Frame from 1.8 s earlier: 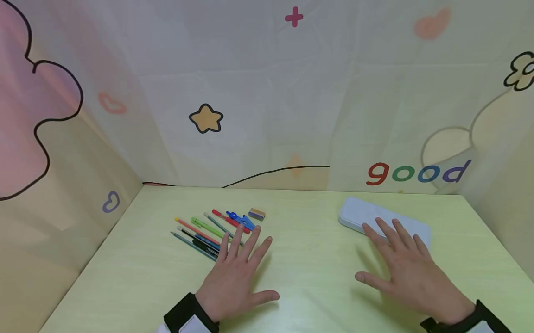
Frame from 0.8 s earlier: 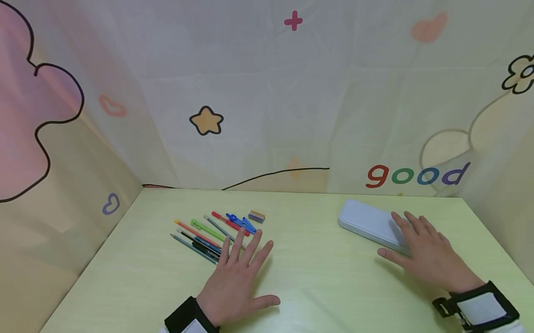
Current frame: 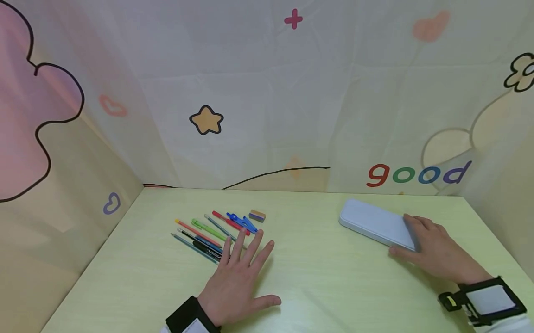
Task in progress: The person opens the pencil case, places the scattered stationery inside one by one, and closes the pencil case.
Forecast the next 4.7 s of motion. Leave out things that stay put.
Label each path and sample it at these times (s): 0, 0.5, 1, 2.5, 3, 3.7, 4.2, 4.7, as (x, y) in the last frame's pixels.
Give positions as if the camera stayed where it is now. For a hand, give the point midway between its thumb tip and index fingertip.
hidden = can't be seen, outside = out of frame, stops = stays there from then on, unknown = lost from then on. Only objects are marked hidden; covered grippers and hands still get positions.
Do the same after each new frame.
light blue pencil case: (383, 226) (382, 225) (374, 228) (339, 242) (326, 245) (321, 247) stops
right hand: (392, 229) (393, 232) (387, 233) (356, 241) (344, 243) (339, 242) (335, 243) (328, 244)

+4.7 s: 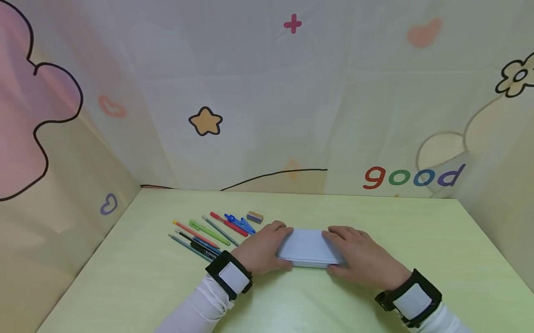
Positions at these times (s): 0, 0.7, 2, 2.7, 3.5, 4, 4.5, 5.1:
light blue pencil case: (318, 249) (317, 248) (318, 248) (318, 248) (319, 243) (319, 239) stops
left hand: (295, 243) (295, 242) (294, 240) (289, 236) (284, 233) (287, 244) (287, 247) (287, 250)
right hand: (325, 245) (322, 247) (336, 244) (344, 237) (352, 216) (353, 215) (348, 215) (347, 219)

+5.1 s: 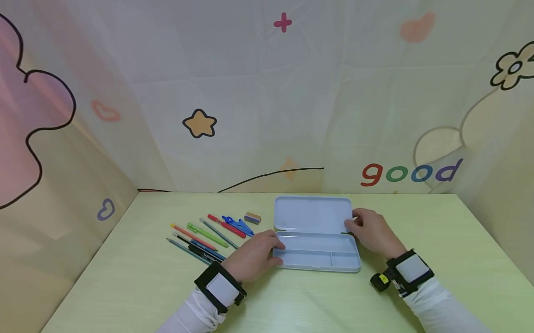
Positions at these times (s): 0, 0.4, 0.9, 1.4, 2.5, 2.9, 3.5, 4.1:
left hand: (285, 250) (286, 250) (285, 250) (284, 247) (234, 244) (205, 248) (194, 247) (194, 248)
right hand: (345, 217) (345, 218) (347, 219) (350, 228) (353, 245) stops

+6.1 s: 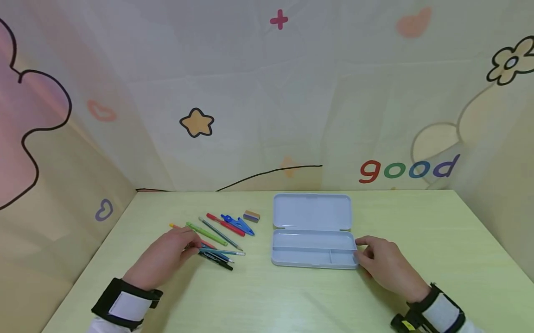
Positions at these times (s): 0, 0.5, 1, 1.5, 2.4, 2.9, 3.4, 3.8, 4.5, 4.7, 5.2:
teal pencil: (214, 251) (229, 244) (242, 236) (259, 230) (299, 228) (314, 228) (318, 230) (318, 234) stops
left hand: (208, 246) (220, 241) (234, 234) (251, 229) (285, 225) (302, 226) (306, 227) (307, 228) (306, 228) stops

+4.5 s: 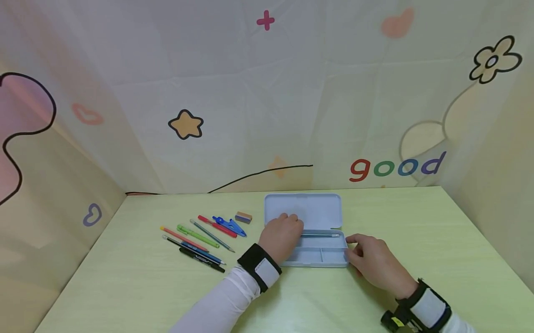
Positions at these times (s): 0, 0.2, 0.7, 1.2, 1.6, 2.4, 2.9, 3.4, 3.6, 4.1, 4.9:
left hand: (298, 227) (298, 227) (294, 227) (295, 226) (295, 224) (271, 227) (248, 228) (211, 240) (202, 245) (203, 251) (202, 254)

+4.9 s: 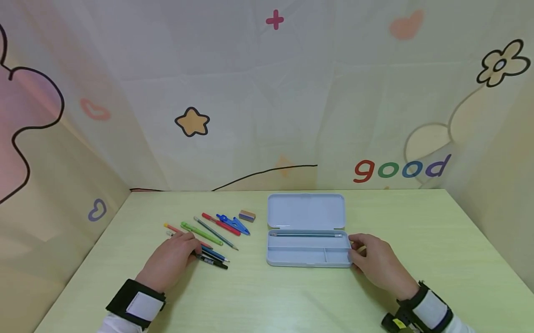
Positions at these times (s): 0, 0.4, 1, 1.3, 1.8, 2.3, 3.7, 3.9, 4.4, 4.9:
black marker pen: (206, 259) (208, 260) (213, 255) (217, 252) (228, 246) (244, 238) (275, 224) (281, 223) (295, 220) (306, 220)
left hand: (206, 251) (206, 250) (208, 248) (211, 247) (217, 243) (226, 237) (256, 222) (261, 222) (275, 221) (287, 222)

